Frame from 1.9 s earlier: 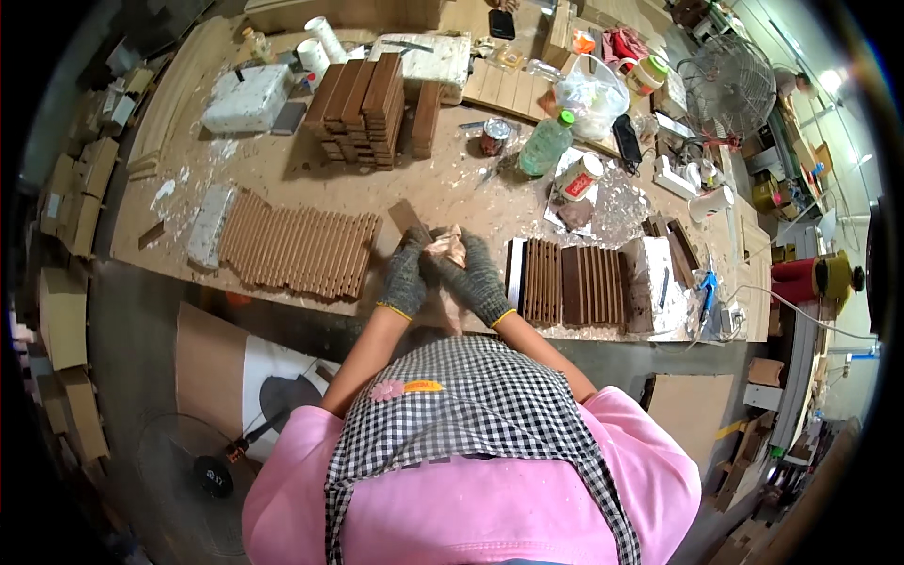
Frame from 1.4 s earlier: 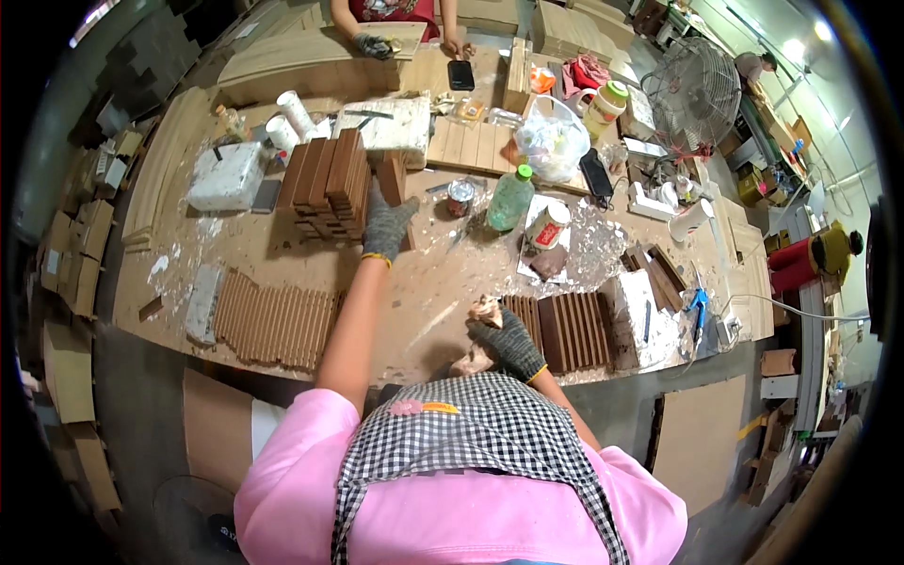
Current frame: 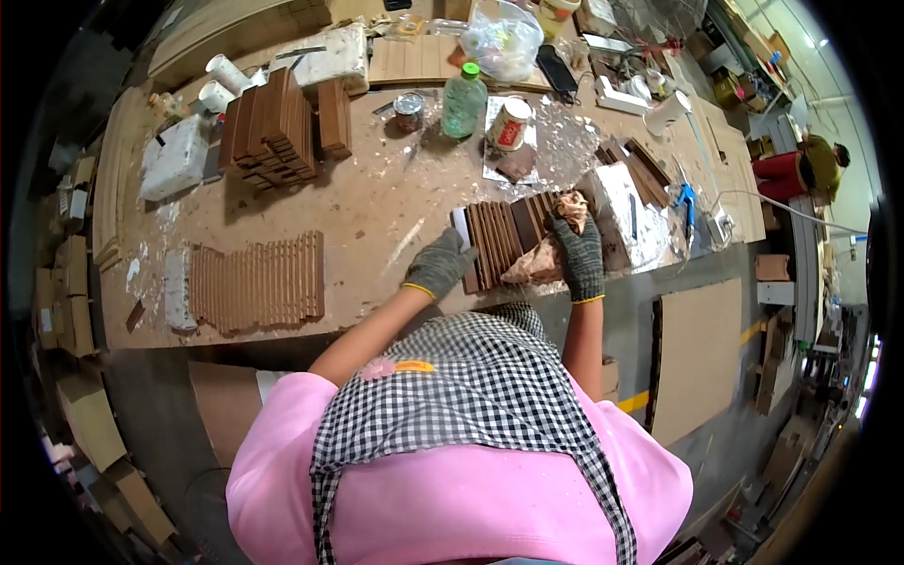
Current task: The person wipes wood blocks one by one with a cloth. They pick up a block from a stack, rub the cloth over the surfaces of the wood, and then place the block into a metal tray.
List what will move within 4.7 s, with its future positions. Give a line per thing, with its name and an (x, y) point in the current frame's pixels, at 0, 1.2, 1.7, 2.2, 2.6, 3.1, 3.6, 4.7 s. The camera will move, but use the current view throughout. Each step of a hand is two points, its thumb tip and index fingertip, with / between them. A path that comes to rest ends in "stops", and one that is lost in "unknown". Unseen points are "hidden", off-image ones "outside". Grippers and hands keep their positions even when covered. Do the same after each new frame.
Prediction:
brown wood block: (463, 246) (459, 241) (377, 252) (377, 250) (367, 271) (373, 249) (378, 276) (365, 256)
stained tan cloth: (555, 237) (500, 269) (374, 289) (367, 289) (387, 234) (389, 260) (455, 191) (566, 159)
green-capped plastic bottle: (462, 103) (462, 103) (462, 103) (462, 103) (462, 103) (462, 103) (462, 103) (559, 95)
left hand: (475, 252)/(457, 245) (446, 247)/(448, 237) (388, 295)/(380, 265) (389, 308)/(387, 287) (346, 282)/(367, 265) (374, 283)/(388, 269) (367, 297)/(374, 286) (352, 276)/(366, 274)
right hand: (553, 219)/(558, 205) (481, 270)/(502, 239) (377, 285)/(365, 270) (375, 281)/(364, 267) (377, 216)/(376, 202) (391, 270)/(378, 247) (452, 159)/(453, 159) (580, 130)/(561, 132)

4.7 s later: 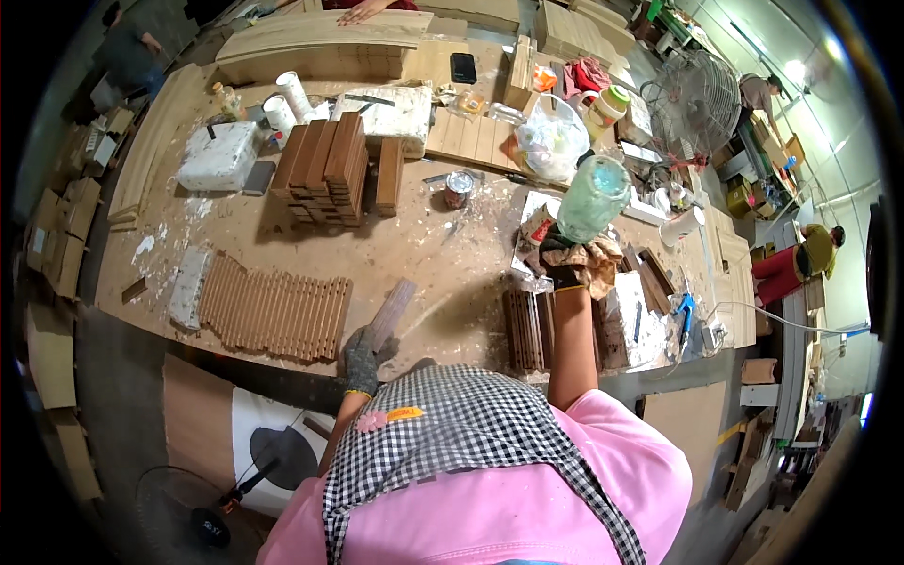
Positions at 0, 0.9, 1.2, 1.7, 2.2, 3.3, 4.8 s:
stained tan cloth: (588, 261) (423, 302) (416, 323) (427, 312) (390, 305) (474, 316) (474, 316)
green-capped plastic bottle: (592, 201) (503, 204) stops
thin metal scraper blade: (638, 321) (638, 321) (638, 321) (638, 321) (638, 321) (638, 321) (408, 280)
left hand: (367, 330)/(380, 330) (378, 331)/(383, 330) (393, 340)/(385, 333) (393, 341)/(383, 331) (389, 338)/(384, 326) (382, 336)/(379, 328) (369, 330)/(369, 318)
right hand: (604, 237)/(588, 236) (431, 269)/(421, 249) (400, 288)/(399, 278) (417, 270)/(419, 259) (396, 318)/(389, 300) (566, 298)/(567, 292) (409, 279)/(411, 270)

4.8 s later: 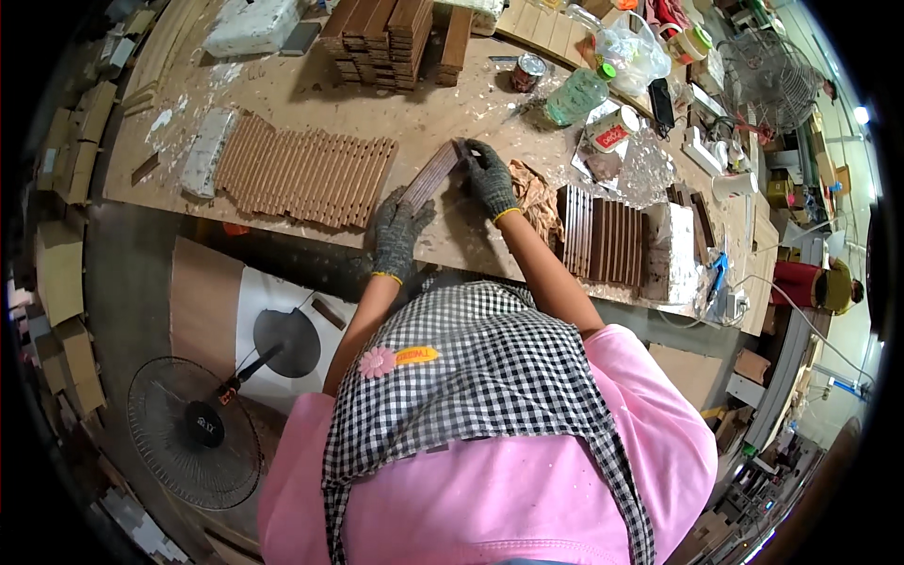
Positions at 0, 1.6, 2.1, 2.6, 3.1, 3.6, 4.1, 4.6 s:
brown wood block: (431, 177) (433, 174) (434, 176) (439, 173) (432, 172) (437, 185) (427, 199) (416, 176)
stained tan cloth: (534, 201) (534, 201) (534, 201) (534, 201) (534, 201) (525, 181) (445, 204) (412, 227)
thin metal scraper blade: (463, 153) (444, 175) (430, 194) (419, 213) (689, 246) stops
left hand: (409, 201)/(410, 188) (408, 196)/(408, 186) (379, 187)/(411, 184) (393, 184)/(422, 183) (407, 192)/(415, 190) (422, 206)/(435, 209) (434, 221)/(434, 209) (416, 221)/(409, 206)
right hand: (464, 152)/(466, 144) (454, 181)/(447, 169) (439, 201)/(430, 183) (444, 231)/(425, 209) (685, 254)/(686, 262) (500, 191)/(502, 171) (434, 193)/(425, 173) (409, 228)/(398, 201)

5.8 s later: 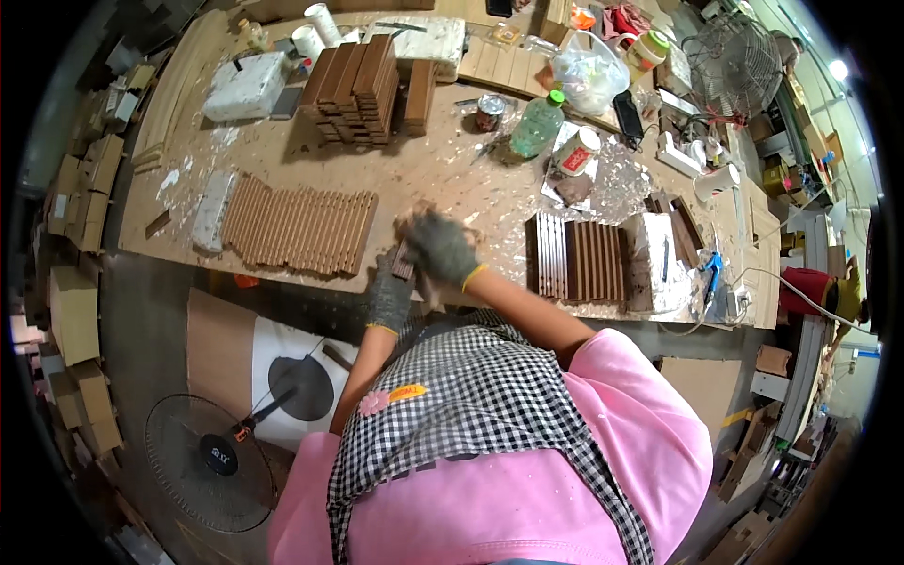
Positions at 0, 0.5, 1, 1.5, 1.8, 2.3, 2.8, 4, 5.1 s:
brown wood block: (407, 254) (411, 239) (410, 238) (415, 238) (419, 236) (421, 226) (419, 232) (426, 218) (434, 213)
stained tan cloth: (420, 240) (533, 141) (546, 132) (614, 188) (603, 174) (554, 133) (429, 223) (452, 250) (435, 244)
green-capped plastic bottle: (537, 126) (537, 126) (538, 128) (615, 130) (555, 146) (541, 127) stops
left hand: (401, 260)/(410, 246) (398, 261)/(399, 248) (412, 267)/(399, 249) (419, 271)/(399, 251) (424, 267)/(404, 247) (413, 250)/(406, 240) (418, 255)/(412, 238) (409, 242)/(407, 230) (425, 249)/(391, 223)
right hand: (423, 249)/(414, 224) (543, 130)/(552, 104) (542, 103)/(552, 95) (623, 158)/(621, 152) (610, 140)/(614, 133) (551, 107)/(565, 87) (425, 223)/(416, 193) (459, 225)/(453, 212) (400, 254)/(393, 250)

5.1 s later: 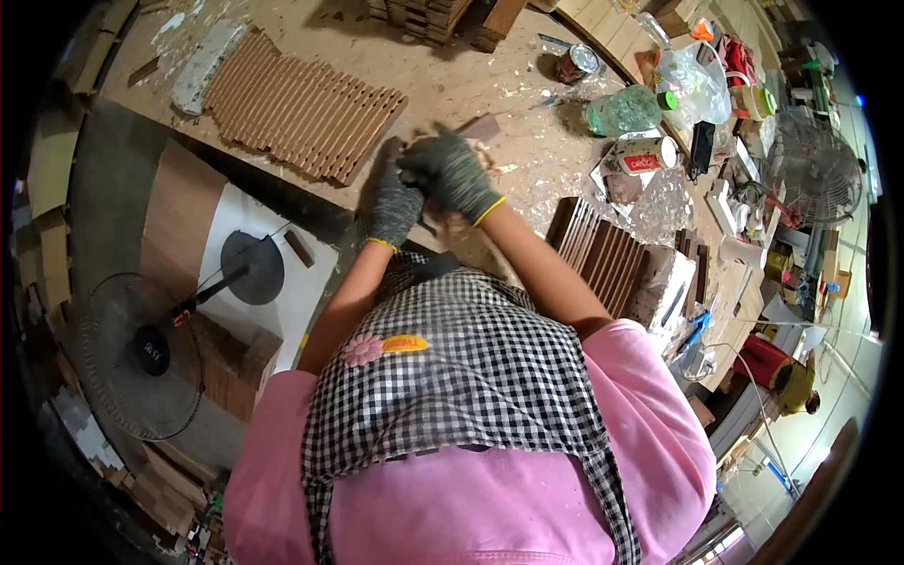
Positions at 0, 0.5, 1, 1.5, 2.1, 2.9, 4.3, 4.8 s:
stained tan cloth: (449, 181) (485, 157) (495, 141) (491, 163) (508, 151) (441, 203) (441, 165) (451, 220)
left hand: (434, 180)/(405, 136) (425, 168)/(418, 151) (424, 168)/(423, 155) (438, 182)/(414, 141) (438, 176)/(412, 138) (433, 178)/(415, 139) (405, 153)/(421, 138) (413, 144)/(423, 142)
right hand: (404, 179)/(397, 170) (493, 116)/(495, 101) (509, 112)/(513, 100) (511, 125)/(506, 110) (529, 109)/(533, 102) (434, 171)/(433, 153) (449, 173)/(442, 140) (470, 232)/(461, 201)

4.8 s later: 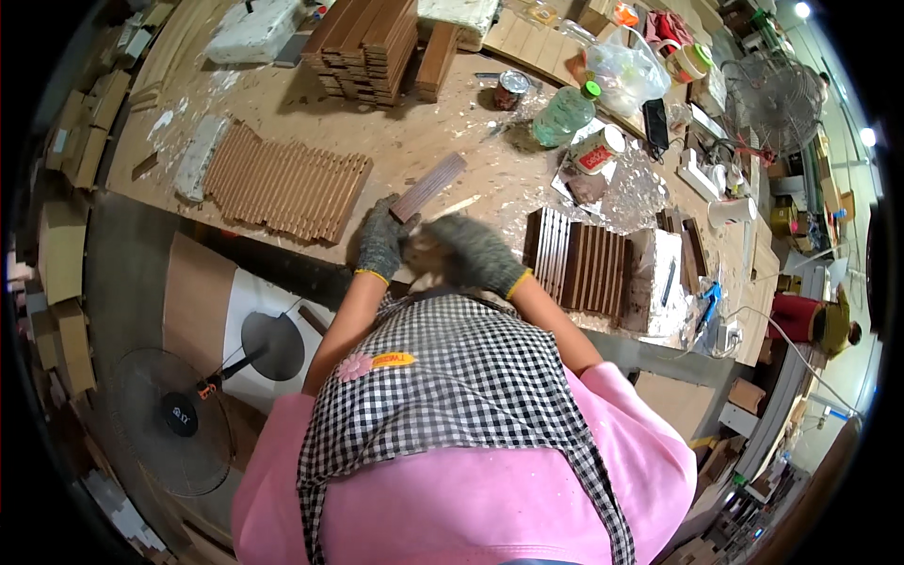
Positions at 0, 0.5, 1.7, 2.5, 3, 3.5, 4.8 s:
stained tan cloth: (427, 254) (580, 262) stops
thin metal scraper blade: (668, 282) (674, 271) (433, 191) (431, 194) (410, 208) (431, 192) (445, 176)
left hand: (387, 199)/(397, 196) (387, 214)/(387, 197) (415, 222)/(397, 200) (409, 216)/(401, 202) (412, 216)/(395, 202) (379, 204)/(398, 197) (379, 199)/(401, 193)
right hand: (446, 262)/(431, 236) (656, 272)/(666, 270) (433, 206)/(430, 188) (436, 209)/(431, 189) (425, 228)/(413, 209) (436, 212)/(427, 198) (446, 186)/(443, 173)

